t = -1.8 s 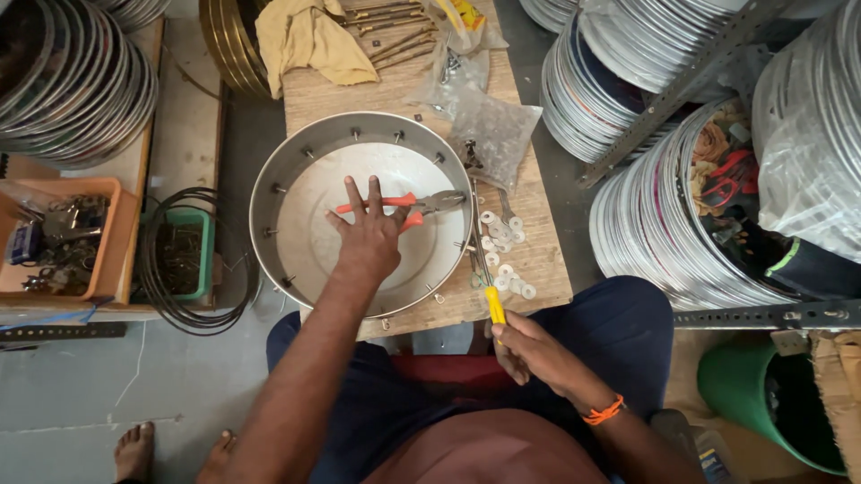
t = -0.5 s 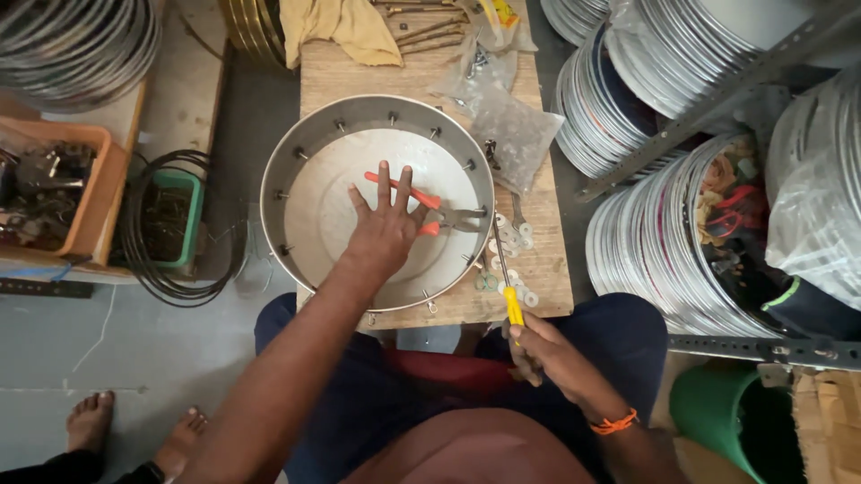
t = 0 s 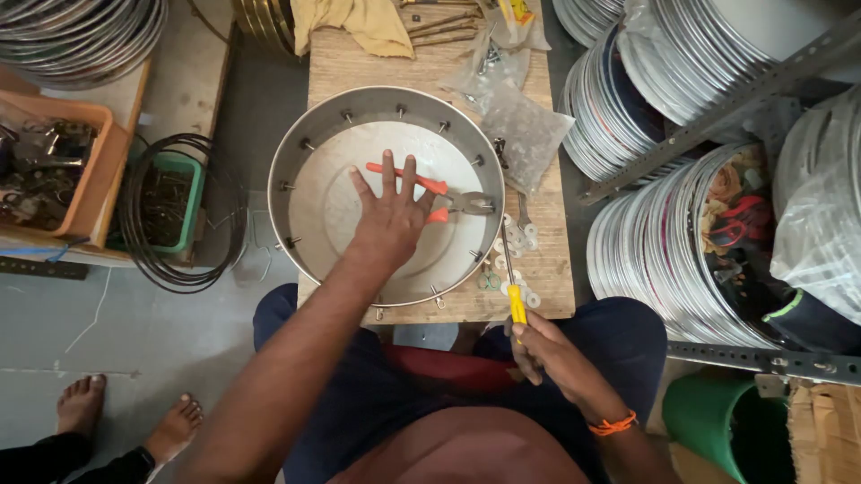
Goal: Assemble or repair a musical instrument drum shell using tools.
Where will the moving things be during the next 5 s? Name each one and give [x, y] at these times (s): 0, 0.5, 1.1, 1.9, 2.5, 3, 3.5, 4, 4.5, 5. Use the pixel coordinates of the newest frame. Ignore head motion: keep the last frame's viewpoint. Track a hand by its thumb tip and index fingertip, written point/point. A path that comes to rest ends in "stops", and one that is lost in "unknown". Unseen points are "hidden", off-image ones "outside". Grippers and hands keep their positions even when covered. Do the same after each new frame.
left hand: [411, 217]/[428, 189] [421, 213]/[430, 189] [423, 211]/[426, 194] [420, 208]/[429, 183] [412, 212]/[428, 183] [424, 213]/[427, 192] [422, 210]/[429, 180] [421, 211]/[433, 179] [433, 203]/[433, 185] [429, 216]/[434, 193]

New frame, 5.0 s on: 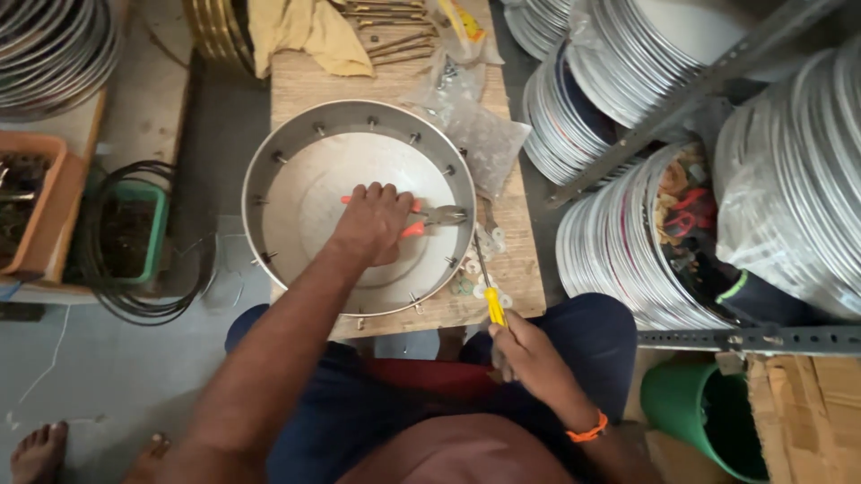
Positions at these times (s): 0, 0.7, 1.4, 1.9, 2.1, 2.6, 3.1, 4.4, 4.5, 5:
red-handled pliers: [424, 216] [427, 228] [415, 235] [415, 240] [419, 247] [416, 242] [417, 239] [416, 250] stops
yellow-handled screwdriver: [490, 289] [501, 246] [458, 148] [461, 130] [467, 131] [458, 98] [437, 78] [454, 119] stops
steel drum shell with white head: [359, 208] [359, 208] [359, 208] [359, 208] [359, 208] [340, 216] [345, 198] [350, 216] stops
left hand: [400, 231]/[402, 208] [393, 247]/[406, 214] [387, 257]/[395, 223] [390, 270]/[393, 231] [398, 269]/[397, 233] [392, 277]/[405, 229] [390, 272]/[402, 227] [407, 271]/[407, 239] [406, 271]/[406, 238] [405, 264]/[405, 234]
right hand: [495, 331]/[490, 336] [507, 271]/[509, 238] [450, 117]/[459, 111] [457, 123]/[463, 125] [461, 123]/[464, 111] [450, 103]/[461, 78] [429, 78]/[431, 70] [442, 118]/[440, 103] [442, 118]/[439, 104] [444, 124]/[441, 111]

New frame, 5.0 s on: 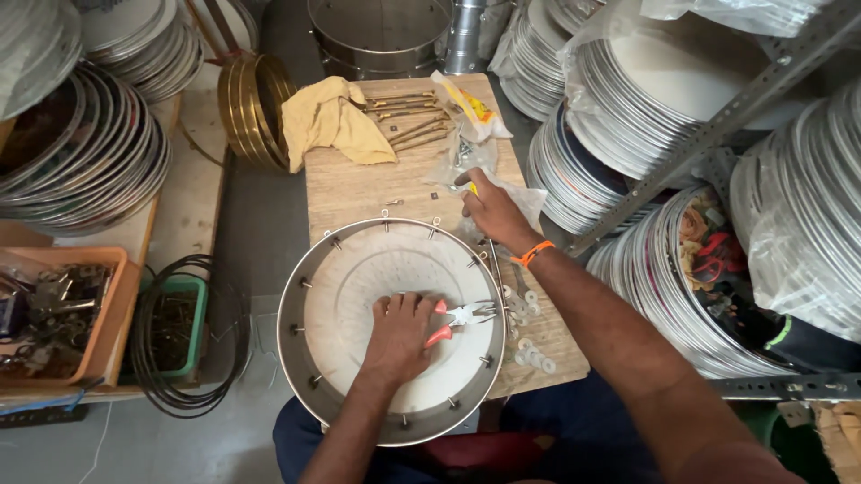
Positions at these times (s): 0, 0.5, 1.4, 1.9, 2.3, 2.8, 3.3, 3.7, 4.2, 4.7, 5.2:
red-handled pliers: [448, 319] [403, 313] [414, 313] stops
yellow-handled screwdriver: [474, 191] [476, 197] [503, 225] [510, 214] [507, 205] [505, 221] [506, 236] [493, 242] [499, 245] [505, 253] [504, 279]
steel drum shell with white head: [391, 331] [390, 328] [397, 309] [396, 308] [392, 304] [393, 299] [391, 293] [391, 284] [390, 286] [396, 283] [403, 286]
left hand: [442, 333]/[439, 304] [403, 319]/[390, 309] [498, 355]/[496, 354] [486, 346]/[481, 348] [485, 344]/[479, 350] [477, 351]/[471, 356] [472, 351]/[471, 355] [467, 334]/[472, 336] [451, 327]/[465, 318] [453, 317]/[466, 309] [463, 311]/[471, 308]
right hand: [465, 194]/[461, 182] [469, 201]/[463, 190] [492, 200]/[486, 190] [502, 173]/[496, 164] [498, 169]/[494, 162] [517, 224]/[497, 203] [492, 211]/[501, 210] [492, 244]/[499, 245] [497, 257]/[499, 228] [505, 258]/[503, 247] [510, 285]/[508, 294]

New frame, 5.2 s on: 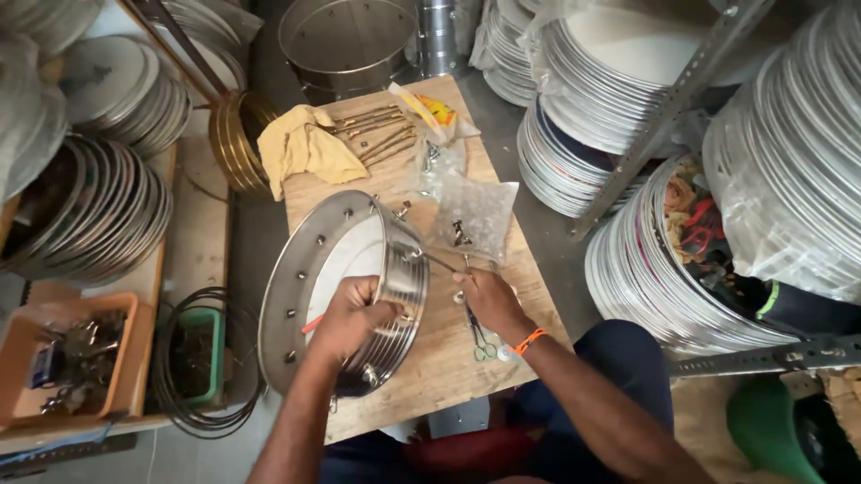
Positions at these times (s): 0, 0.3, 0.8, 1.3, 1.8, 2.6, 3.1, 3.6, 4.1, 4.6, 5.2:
yellow-handled screwdriver: [453, 272] [456, 288] [498, 283] [577, 271] [562, 292] [550, 279] [501, 276] [469, 235] [407, 189] [393, 168] [503, 206]
steel drum shell with white head: [343, 294] [346, 304] [344, 309] [352, 306] [354, 299] [353, 297] [354, 299] [352, 302] [352, 310] [348, 312] [356, 302]
left hand: [399, 311]/[406, 306] [404, 316]/[412, 312] [406, 327]/[414, 321] [431, 326]/[431, 326] [443, 320]/[446, 320] [450, 319]/[452, 320] [454, 322]/[453, 324] [455, 327]/[462, 325] [451, 321]/[452, 323] [450, 323]/[452, 326] [447, 307]/[442, 305]
right hand: [458, 276]/[462, 285] [458, 290]/[460, 306] [493, 289]/[501, 283] [566, 271]/[567, 269] [564, 303]/[557, 307] [572, 276]/[583, 255] [509, 275]/[523, 252] [457, 245]/[468, 219] [399, 204]/[413, 172] [387, 187]/[403, 145] [486, 202]/[494, 182]

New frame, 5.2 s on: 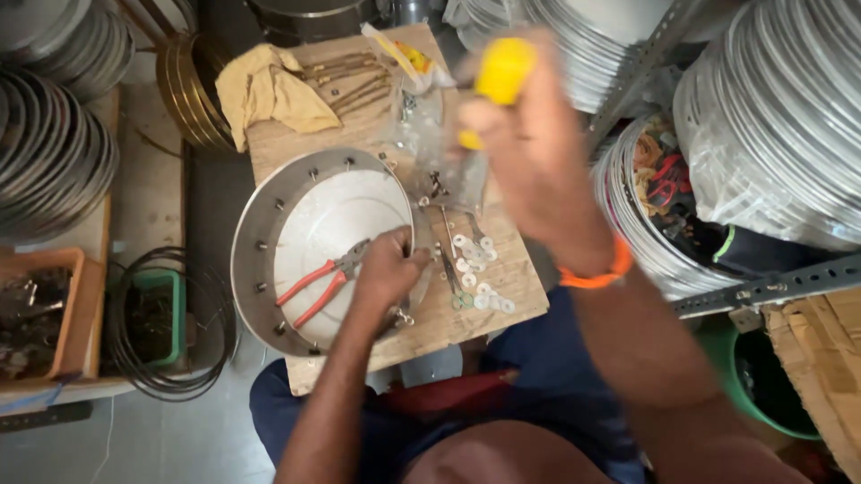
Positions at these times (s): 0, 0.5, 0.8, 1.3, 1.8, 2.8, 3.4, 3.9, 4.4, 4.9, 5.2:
yellow-handled screwdriver: [487, 108] [558, 276] [540, 298] [528, 213] [546, 166] [497, 143] [474, 152] [491, 219] [478, 287] [450, 303] [439, 261]
steel drum shell with white head: [330, 253] [327, 240] [327, 242] [326, 242] [326, 243] [331, 233] [326, 237] [329, 237] [327, 236] [321, 238] [323, 242]
left hand: [423, 255]/[418, 254] [417, 253]/[398, 235] [416, 253]/[406, 235] [427, 263]/[425, 252] [427, 274]/[430, 247] [422, 286]/[431, 257] [416, 280]/[424, 256] [411, 258]/[420, 237] [411, 232]/[415, 218] [431, 243]/[430, 216] [446, 252]/[437, 215]
right hand: [471, 101]/[477, 84] [520, 279]/[521, 259] [508, 301]/[513, 299] [520, 188]/[512, 194] [564, 124]/[553, 118] [507, 104]/[499, 108] [477, 122]/[476, 122] [504, 210]/[507, 217] [491, 318]/[499, 307] [454, 357]/[475, 343] [440, 274]/[440, 236]

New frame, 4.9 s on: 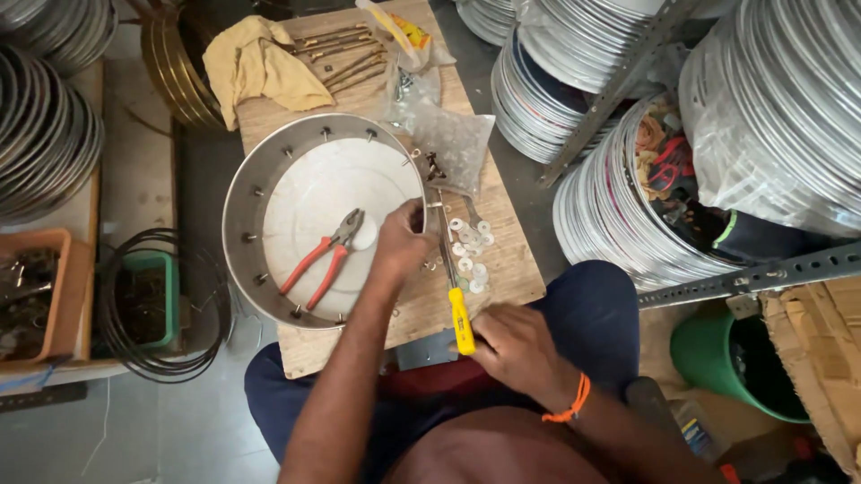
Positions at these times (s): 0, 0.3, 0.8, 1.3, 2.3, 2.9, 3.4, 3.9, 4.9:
red-handled pliers: [335, 245] [335, 245] [335, 245] [335, 245] [328, 258] [299, 245] [254, 233] [341, 240] [366, 241]
yellow-handled screwdriver: [455, 292] [452, 245] [459, 174] [451, 155] [444, 175] [443, 173] [447, 167] [445, 173] [444, 175]
steel drum shell with white head: [327, 222] [330, 224] [338, 234] [341, 247] [332, 239] stops
left hand: [436, 233]/[436, 206] [451, 242]/[443, 205] [453, 260]/[450, 227] [454, 280]/[450, 240] [337, 292]/[325, 267] [332, 264]/[347, 239] [354, 258]/[378, 205] [358, 249]/[363, 227] [371, 258]/[391, 224]
right hand: [456, 346]/[478, 333] [451, 259]/[454, 220] [449, 143]/[460, 128] [438, 110]/[442, 118] [433, 140]/[429, 147] stops

